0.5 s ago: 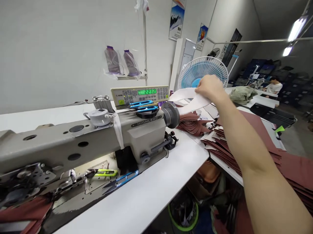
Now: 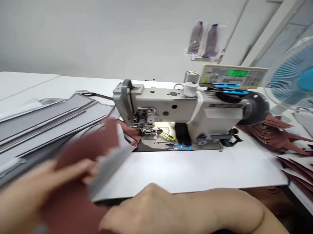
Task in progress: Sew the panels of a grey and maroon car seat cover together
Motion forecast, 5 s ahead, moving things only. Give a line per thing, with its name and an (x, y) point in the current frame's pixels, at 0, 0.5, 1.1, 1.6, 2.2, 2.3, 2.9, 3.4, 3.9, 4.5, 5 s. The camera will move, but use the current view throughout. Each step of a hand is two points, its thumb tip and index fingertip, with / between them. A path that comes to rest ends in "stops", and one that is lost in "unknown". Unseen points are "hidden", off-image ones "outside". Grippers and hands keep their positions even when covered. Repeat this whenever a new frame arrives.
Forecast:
grey and maroon car seat cover: (51, 133) (48, 143) (74, 133) (78, 135) (74, 134) (72, 136) (74, 137) (73, 138) (79, 138) stops
curved maroon panel with white backing: (86, 169) (83, 123) (83, 124) (89, 124) (94, 125) (95, 127) (97, 128) (97, 127) (100, 129) (101, 126) (103, 129)
right hand: (107, 225)/(112, 216) (133, 151)/(130, 151) (129, 147)/(125, 148) (130, 148)/(125, 148) (140, 143)/(135, 146) (141, 144)/(137, 147) (143, 146)/(139, 150) (138, 150)/(134, 151) (140, 150)/(136, 154) (142, 145)/(140, 147) (142, 145)/(142, 149)

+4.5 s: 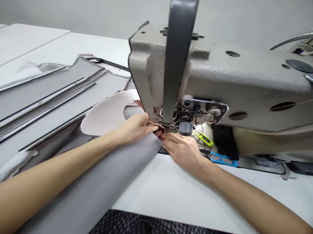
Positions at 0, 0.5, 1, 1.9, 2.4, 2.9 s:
grey and maroon car seat cover: (73, 138) (74, 141) (53, 158) (71, 114) outside hidden
curved maroon panel with white backing: (112, 113) (114, 117) (112, 127) (127, 110) (121, 151) (121, 151)
left hand: (158, 126)/(160, 130) (157, 134)/(158, 136) (155, 134)/(162, 134) (154, 135)/(159, 138) (104, 86)/(107, 83) unknown
right hand: (166, 143)/(162, 144) (166, 142)/(165, 145) (167, 143)/(164, 145) (167, 138)/(164, 140) (132, 192)/(131, 186) unknown

